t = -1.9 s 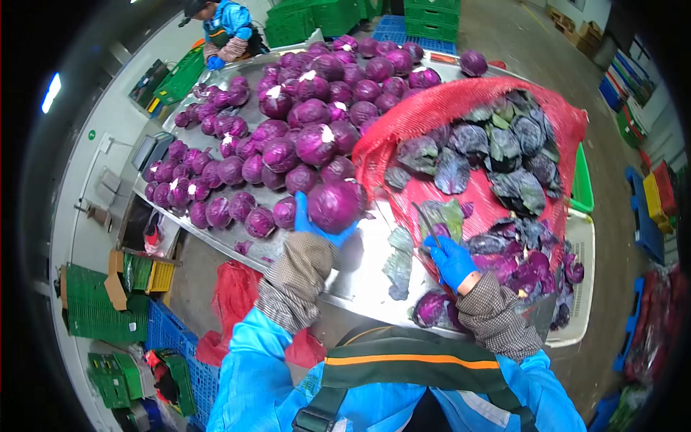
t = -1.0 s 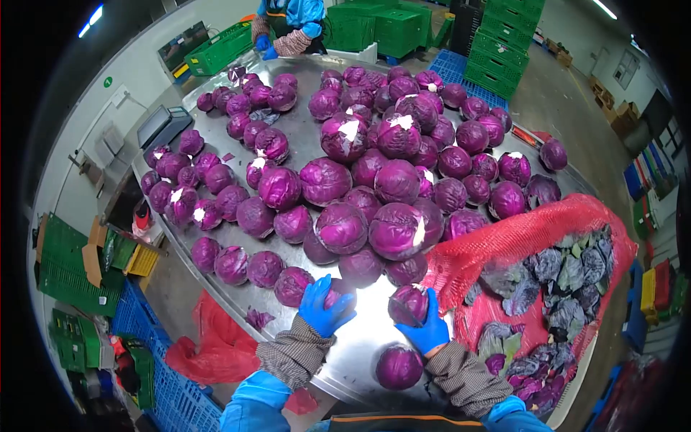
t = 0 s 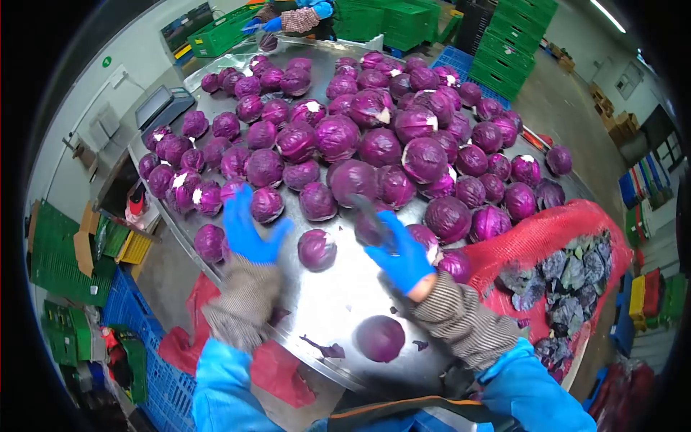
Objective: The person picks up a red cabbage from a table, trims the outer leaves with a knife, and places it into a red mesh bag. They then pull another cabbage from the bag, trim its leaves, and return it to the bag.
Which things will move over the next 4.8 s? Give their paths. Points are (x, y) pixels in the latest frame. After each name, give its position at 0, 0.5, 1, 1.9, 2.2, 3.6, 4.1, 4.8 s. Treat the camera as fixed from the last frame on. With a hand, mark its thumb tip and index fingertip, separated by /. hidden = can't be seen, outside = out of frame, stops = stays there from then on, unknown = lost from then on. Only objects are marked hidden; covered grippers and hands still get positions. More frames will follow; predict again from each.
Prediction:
knife: (375, 221) (464, 266) (403, 255) (436, 323) hidden (523, 351) (520, 349) (515, 344)
large trimmed red cabbage: (420, 244) (415, 248) (373, 232) (319, 252) hidden hidden hidden hidden
trimmed red cabbage: (380, 338) (380, 338) (380, 338) (376, 307) (367, 167) hidden hidden hidden
trimmed red cabbage: (452, 267) (463, 263) (413, 248) hidden hidden hidden hidden hidden
trimmed red cabbage: (373, 227) (370, 223) (340, 202) hidden hidden hidden hidden hidden
red cabbage with outer leaves: (516, 278) (516, 278) (516, 278) (516, 278) (516, 278) (512, 353) (495, 340) (497, 358)
left hand: (298, 218)/(248, 188) (403, 272)/(406, 232) (353, 220)/(357, 188) (389, 319)/(386, 289) (351, 180)/(371, 185) (513, 372)/(532, 333) (501, 360)/(500, 323) (495, 372)/(511, 337)
right hand: (367, 255)/(387, 215) (449, 286)/(485, 252) (399, 268)/(431, 232) (436, 343)/(435, 334) (471, 382)/(480, 367) (516, 369)/(519, 360) (518, 377)/(517, 374) (509, 361)/(505, 356)

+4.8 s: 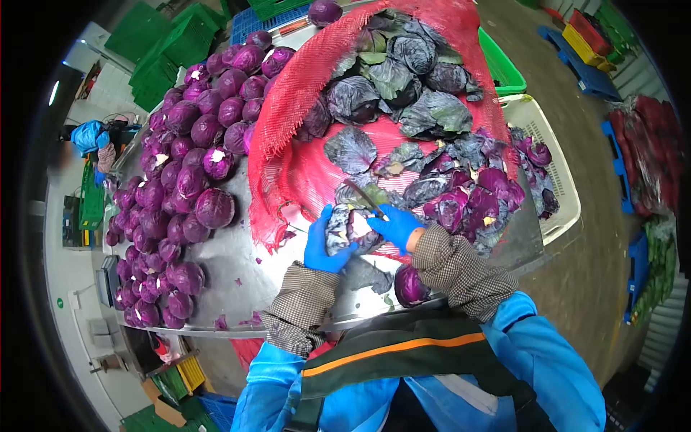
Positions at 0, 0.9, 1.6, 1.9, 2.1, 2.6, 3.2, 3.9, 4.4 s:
knife: (367, 200) (351, 178) (381, 209) (383, 214) (392, 213) (393, 213) hidden hidden hidden
red cabbage with outer leaves: (351, 229) (322, 216) (359, 228) (372, 218) (380, 216) (381, 216) (377, 227) (357, 219) (369, 232)
left hand: (357, 244)/(326, 206) (284, 236)/(335, 222) (373, 243)/(332, 211) (393, 238)/(348, 195) (399, 232)/(355, 193) (399, 233)/(358, 193) (390, 242)/(358, 204) (313, 218)/(360, 205) (386, 252)/(345, 215)
right hand: (368, 222)/(377, 216) (358, 214)/(356, 196) (380, 233)/(393, 210) (404, 233)/(407, 227) (413, 230)/(416, 227) (413, 229)/(415, 225) (403, 201)/(407, 191) (378, 250)/(384, 186) (387, 220)/(386, 213)

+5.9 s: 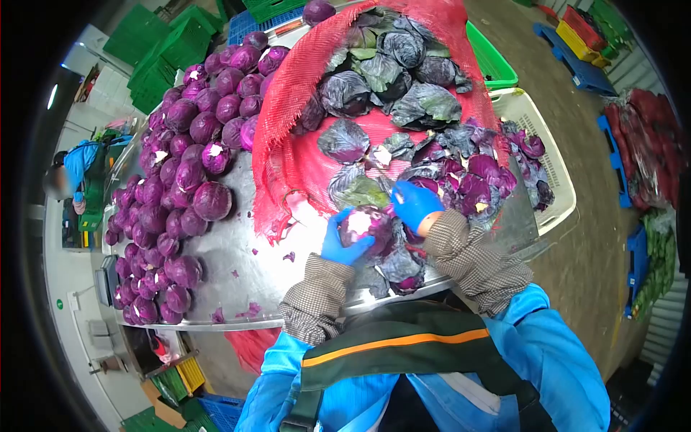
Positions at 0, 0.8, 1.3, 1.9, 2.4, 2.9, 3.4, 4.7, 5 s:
knife: (382, 175) (414, 156) (388, 176) (431, 130) (346, 158) (398, 141) (394, 183) (364, 185) (371, 185)
red cabbage with outer leaves: (365, 230) (353, 212) (356, 218) hidden hidden hidden hidden hidden hidden
red cabbage with outer leaves: (309, 112) (309, 112) (309, 112) (309, 112) (313, 110) (319, 107) (370, 193) (359, 215) (355, 215)
left hand: (365, 238)/(345, 214) (313, 204)/(350, 197) (312, 200)/(360, 193) (220, 129)/(239, 119) (304, 103)/(301, 99) (330, 130)/(301, 82) (394, 211)/(354, 170) (361, 226)/(335, 201) (301, 209)/(289, 201)
right hand: (393, 196)/(397, 190) (407, 200)/(411, 182) (387, 211)/(391, 191) (427, 158)/(431, 150) (348, 168)/(351, 168) (391, 171)/(390, 167) (408, 201)/(410, 198) (366, 208)/(377, 191) (368, 202)/(383, 201)

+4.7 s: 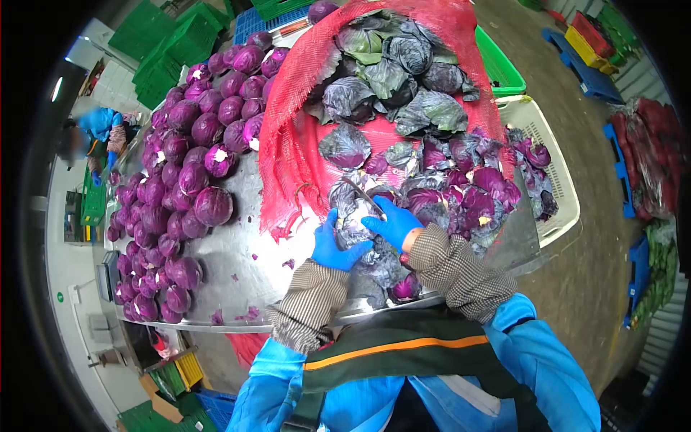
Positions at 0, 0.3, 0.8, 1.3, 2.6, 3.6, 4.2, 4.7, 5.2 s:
knife: (365, 197) (372, 196) (371, 218) (374, 211) (381, 176) (386, 230) (398, 206) (391, 195) (407, 178)
red cabbage with outer leaves: (358, 227) (355, 227) (353, 214) (361, 210) (362, 223) (367, 235) (373, 234) (354, 236) (367, 229)
left hand: (360, 239)/(335, 212) (300, 220)/(289, 210) (372, 224)/(337, 205) (377, 228)/(344, 205) (339, 211)/(350, 188) (390, 246)/(346, 222) (391, 254)/(354, 222) (371, 255)/(334, 214) (366, 234)/(342, 207)
right hand: (366, 222)/(378, 202) (369, 215)/(384, 212) (383, 228)/(390, 221) (392, 222)/(397, 219) (385, 225)/(389, 195) (396, 243)/(400, 241) (402, 224)/(399, 214) (382, 218)/(396, 192) (386, 240)/(390, 198)

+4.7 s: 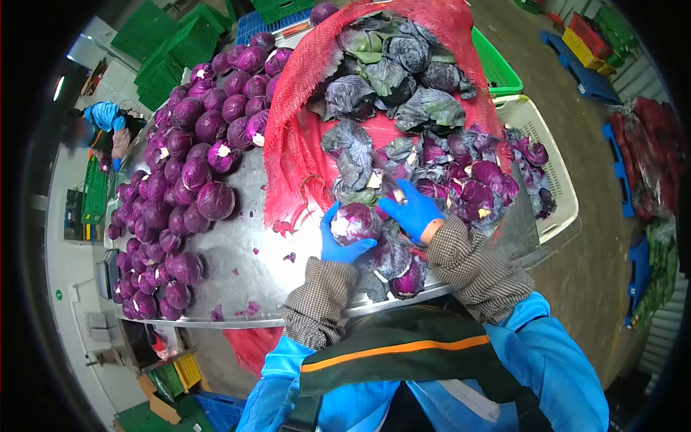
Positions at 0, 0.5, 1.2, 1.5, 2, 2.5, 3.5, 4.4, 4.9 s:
knife: (392, 185) (408, 169) (429, 146) (419, 159) (427, 182) (391, 175) (392, 183) (401, 187) (406, 190)
red cabbage with outer leaves: (355, 226) (369, 216) (366, 204) (384, 202) (360, 205) (372, 216) (374, 227) (377, 238) (360, 222)
left hand: (372, 244)/(336, 204) (367, 221)/(344, 196) (332, 200)/(371, 185) (364, 200)/(363, 184) (319, 196)/(365, 186) (342, 209)/(367, 194) (393, 250)/(360, 203) (390, 250)/(361, 217) (369, 244)/(340, 197)
right hand: (384, 206)/(397, 183) (388, 226)/(391, 186) (422, 183)/(424, 164) (402, 197)/(406, 173) (431, 205)/(428, 193) (402, 214)/(401, 205) (391, 204)/(387, 214) (406, 230)/(407, 224) (401, 204)/(411, 184)

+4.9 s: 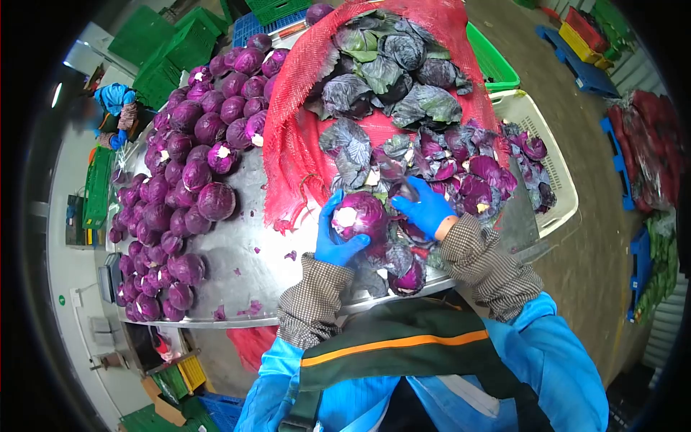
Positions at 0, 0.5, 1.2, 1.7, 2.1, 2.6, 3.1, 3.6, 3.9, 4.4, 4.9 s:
knife: (404, 186) (381, 182) (412, 183) (379, 185) (412, 170) (440, 157) (456, 95) (411, 151) (396, 190) (403, 194) (410, 197)
red cabbage with outer leaves: (358, 218) (362, 215) (355, 207) (361, 216) (334, 218) (218, 130) hidden hidden hidden hidden hidden
red cabbage with outer leaves: (426, 107) (426, 107) (426, 107) (426, 107) (426, 107) (426, 107) (432, 106) (368, 172) (369, 203) (388, 180) (393, 206)
left hand: (367, 240)/(338, 194) (375, 239)/(340, 192) (337, 213)/(339, 194) (322, 192)/(357, 190) (296, 202)/(347, 193) (215, 144)/(248, 131) (407, 89)/(409, 107) (375, 166)/(346, 139) (382, 217)/(346, 178) (404, 196)/(366, 162) (403, 229)/(372, 191)
right hand: (399, 200)/(408, 180) (386, 218)/(382, 196) (403, 202)/(405, 191) (379, 230)/(381, 191) (402, 195)/(417, 164) (434, 166)/(436, 161) (445, 102)/(449, 110) (415, 175)/(411, 177) (413, 214)/(412, 201) (418, 193)/(419, 193) (418, 209)/(422, 206)

